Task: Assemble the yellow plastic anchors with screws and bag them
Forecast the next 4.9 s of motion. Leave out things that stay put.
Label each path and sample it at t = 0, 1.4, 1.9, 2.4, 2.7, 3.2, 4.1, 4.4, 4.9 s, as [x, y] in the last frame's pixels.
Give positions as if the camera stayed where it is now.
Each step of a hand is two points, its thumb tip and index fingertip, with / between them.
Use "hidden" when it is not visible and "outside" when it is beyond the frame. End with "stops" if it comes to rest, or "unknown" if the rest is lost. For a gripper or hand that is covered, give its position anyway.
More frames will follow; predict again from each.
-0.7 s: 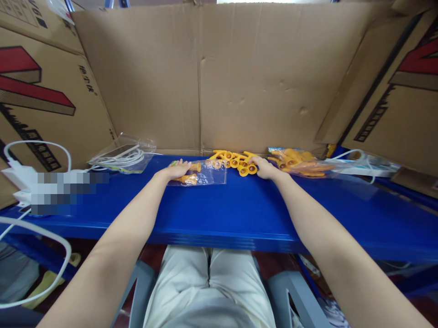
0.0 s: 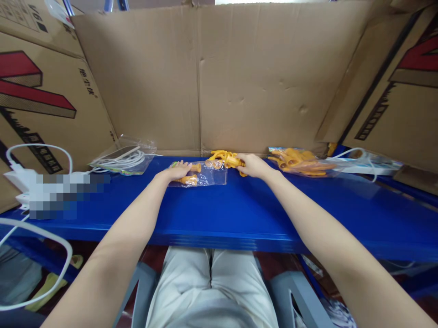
clear plastic bag with colorful header: [196, 175] [192, 181] [193, 182] [191, 181] [190, 181] [185, 181] [188, 180] [189, 177] [188, 176]
yellow plastic anchor: [237, 163] [206, 172] [208, 171] [205, 170] [204, 171] [197, 174] [200, 174] stops
right hand: [238, 168]/[234, 162] [214, 177]/[215, 177] [216, 173]/[219, 170] [212, 174]/[216, 171] [211, 174]/[214, 172] [201, 171]/[198, 165] [208, 179]/[203, 174] [237, 147]/[235, 146] [249, 167]/[248, 158]

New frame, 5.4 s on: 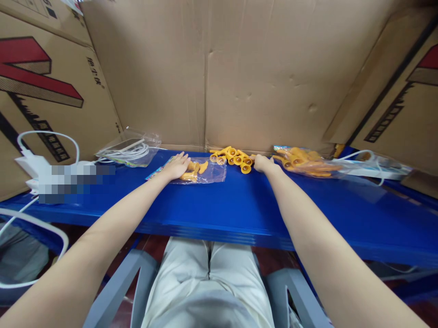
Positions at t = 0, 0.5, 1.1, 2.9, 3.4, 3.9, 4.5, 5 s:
clear plastic bag with colorful header: [191, 170] [191, 169] [191, 169] [194, 171] [193, 170] [191, 169] [179, 164] [190, 166]
yellow plastic anchor: [255, 159] [258, 164] [258, 164] [210, 168] [207, 165] [200, 164] hidden hidden
left hand: [189, 158]/[188, 155] [188, 158]/[186, 154] [190, 157]/[188, 154] [183, 148]/[184, 152] unknown
right hand: [255, 164]/[248, 160] [260, 168]/[254, 163] [266, 168]/[259, 165] [215, 173]/[210, 169] [214, 168]/[212, 168] [208, 168]/[206, 167] [211, 170]/[211, 171] [214, 172]/[211, 172]

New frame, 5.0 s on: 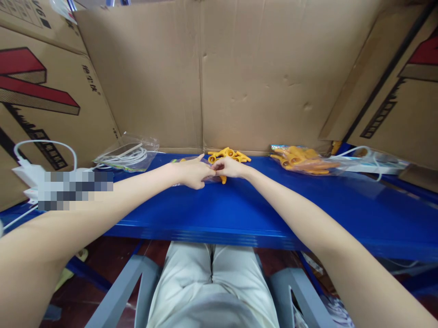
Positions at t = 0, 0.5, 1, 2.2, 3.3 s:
clear plastic bag with colorful header: [188, 169] [186, 179] [192, 180] [195, 177] [198, 173]
yellow plastic anchor: [222, 177] [223, 176] [229, 172] [232, 171] [222, 171]
left hand: [203, 182]/[213, 184] [212, 179]/[209, 180] [218, 179]/[224, 176] [224, 170]/[225, 168] [212, 163]/[214, 161]
right hand: [213, 174]/[210, 174] [214, 174]/[213, 174] [222, 173]/[219, 173] [235, 172]/[232, 172] [225, 174]/[221, 174]

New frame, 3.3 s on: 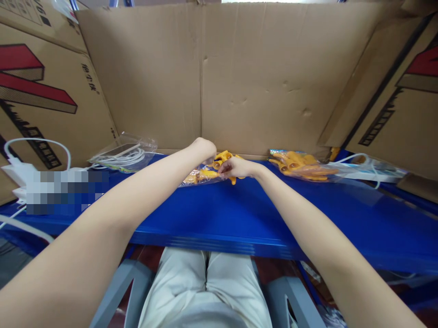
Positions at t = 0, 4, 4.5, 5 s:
clear plastic bag with colorful header: [196, 176] [184, 176] stops
yellow plastic anchor: [220, 174] [200, 180] [198, 183] hidden
left hand: [210, 166]/[212, 163] [181, 159]/[183, 163] unknown
right hand: [223, 177]/[219, 177] [195, 179]/[197, 182] [205, 178]/[201, 176] [200, 178]/[196, 174]

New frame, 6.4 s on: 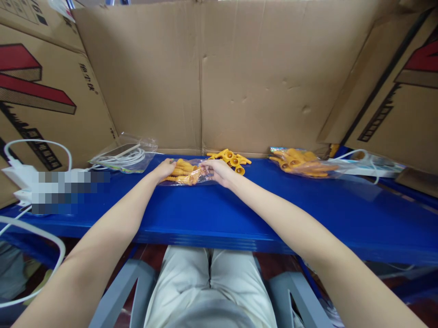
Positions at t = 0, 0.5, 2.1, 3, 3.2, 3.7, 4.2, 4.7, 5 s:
yellow plastic anchor: hidden hidden hidden [240, 170] [240, 170] [240, 170] [236, 170] [240, 166] [262, 145]
yellow plastic anchor: hidden hidden hidden [243, 160] [243, 160] [243, 160] [247, 161] [251, 162] [254, 163]
right hand: [201, 165]/[201, 165] [208, 160]/[209, 162] [213, 155]/[211, 158] [257, 145]/[257, 147] [258, 158]/[259, 155] [247, 171]/[243, 157] [242, 173]/[230, 167] [241, 170]/[235, 164] [251, 145]/[255, 143]

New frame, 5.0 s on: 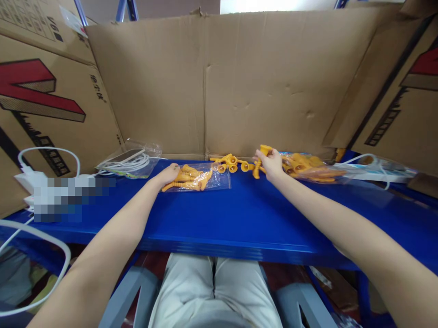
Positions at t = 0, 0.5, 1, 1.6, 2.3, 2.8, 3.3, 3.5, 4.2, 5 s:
clear plastic bag with colorful header: [196, 178] [195, 177] [195, 176] [194, 177] [190, 177] [190, 177] [186, 177] [186, 177] [199, 188] [213, 194]
yellow plastic anchor: [266, 150] [230, 183] [213, 175] [200, 174] hidden hidden hidden hidden hidden hidden
left hand: [179, 166]/[180, 166] [179, 167]/[180, 167] [180, 167]/[183, 169] [184, 155]/[187, 160] [197, 153]/[197, 151] [183, 156]/[185, 161] [176, 154]/[180, 159] [183, 166]/[181, 162] [201, 174]/[191, 176] [204, 174]/[204, 173]
right hand: [255, 150]/[258, 148] [235, 187]/[229, 183] [219, 178]/[218, 178] [207, 177]/[205, 177] [206, 172]/[203, 167] [205, 170]/[208, 177] [202, 174]/[203, 168] [202, 176]/[201, 171] [228, 171]/[231, 174] [234, 170]/[235, 172]

